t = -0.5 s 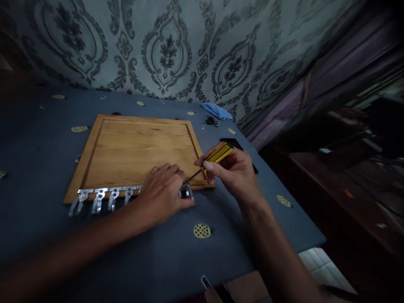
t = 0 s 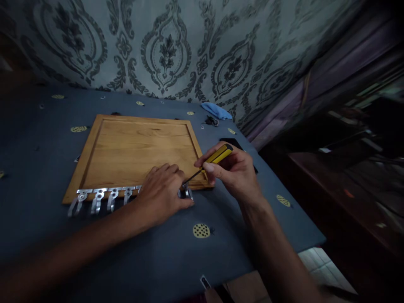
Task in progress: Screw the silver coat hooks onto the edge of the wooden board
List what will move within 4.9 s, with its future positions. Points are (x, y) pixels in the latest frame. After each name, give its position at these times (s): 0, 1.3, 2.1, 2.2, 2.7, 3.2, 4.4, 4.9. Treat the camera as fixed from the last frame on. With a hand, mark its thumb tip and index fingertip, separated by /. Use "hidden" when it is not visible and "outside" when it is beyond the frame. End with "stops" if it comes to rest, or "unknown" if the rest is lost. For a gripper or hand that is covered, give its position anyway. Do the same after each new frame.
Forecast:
right hand: (201, 165)/(201, 161) (200, 160)/(201, 159) (204, 159)/(198, 150) (201, 162)/(200, 158) (199, 164)/(204, 161) (201, 164)/(203, 161) (209, 160)/(202, 150) (209, 160)/(202, 147)

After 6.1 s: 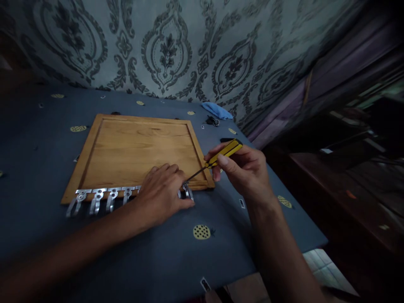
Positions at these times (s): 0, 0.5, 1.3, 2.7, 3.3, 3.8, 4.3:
right hand: (216, 157)/(211, 153) (210, 158)/(206, 156) (206, 164)/(207, 160) (204, 167)/(204, 155) (202, 163)/(212, 159) (203, 162)/(212, 159) (199, 163)/(208, 162)

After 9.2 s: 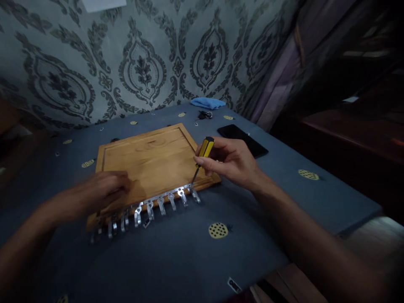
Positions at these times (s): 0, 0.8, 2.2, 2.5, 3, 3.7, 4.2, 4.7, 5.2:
left hand: (130, 187)/(125, 198) (189, 186)/(189, 191) (188, 186)/(188, 191) (186, 185)/(187, 190) (186, 189)/(187, 191) (188, 181)/(187, 185) (200, 208)/(186, 191) (198, 204)/(188, 191) (198, 203)/(188, 191)

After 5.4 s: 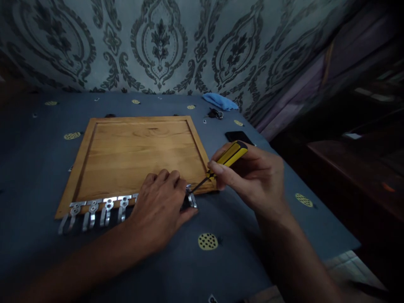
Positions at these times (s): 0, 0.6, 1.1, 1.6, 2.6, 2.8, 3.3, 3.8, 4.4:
left hand: (192, 207)/(183, 191) (192, 207)/(183, 190) (193, 207)/(184, 189) (193, 214)/(183, 191) (183, 208)/(187, 203) (185, 208)/(188, 203) (182, 211)/(188, 205) stops
right hand: (200, 166)/(215, 169) (198, 166)/(212, 168) (199, 176)/(208, 162) (200, 167)/(205, 162) (202, 168)/(209, 166) (208, 163)/(206, 153) (206, 163)/(208, 165) (207, 166)/(209, 164) (214, 157)/(211, 153)

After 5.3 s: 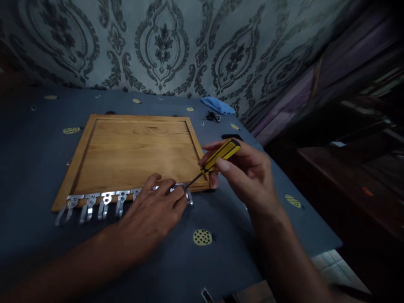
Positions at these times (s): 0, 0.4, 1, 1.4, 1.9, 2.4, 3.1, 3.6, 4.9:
right hand: (210, 159)/(205, 151) (205, 164)/(206, 162) (206, 164)/(206, 158) (205, 161)/(208, 163) (208, 155)/(212, 161) (209, 160)/(202, 155) (209, 161)/(201, 156) (212, 162)/(204, 158) (215, 156)/(215, 156)

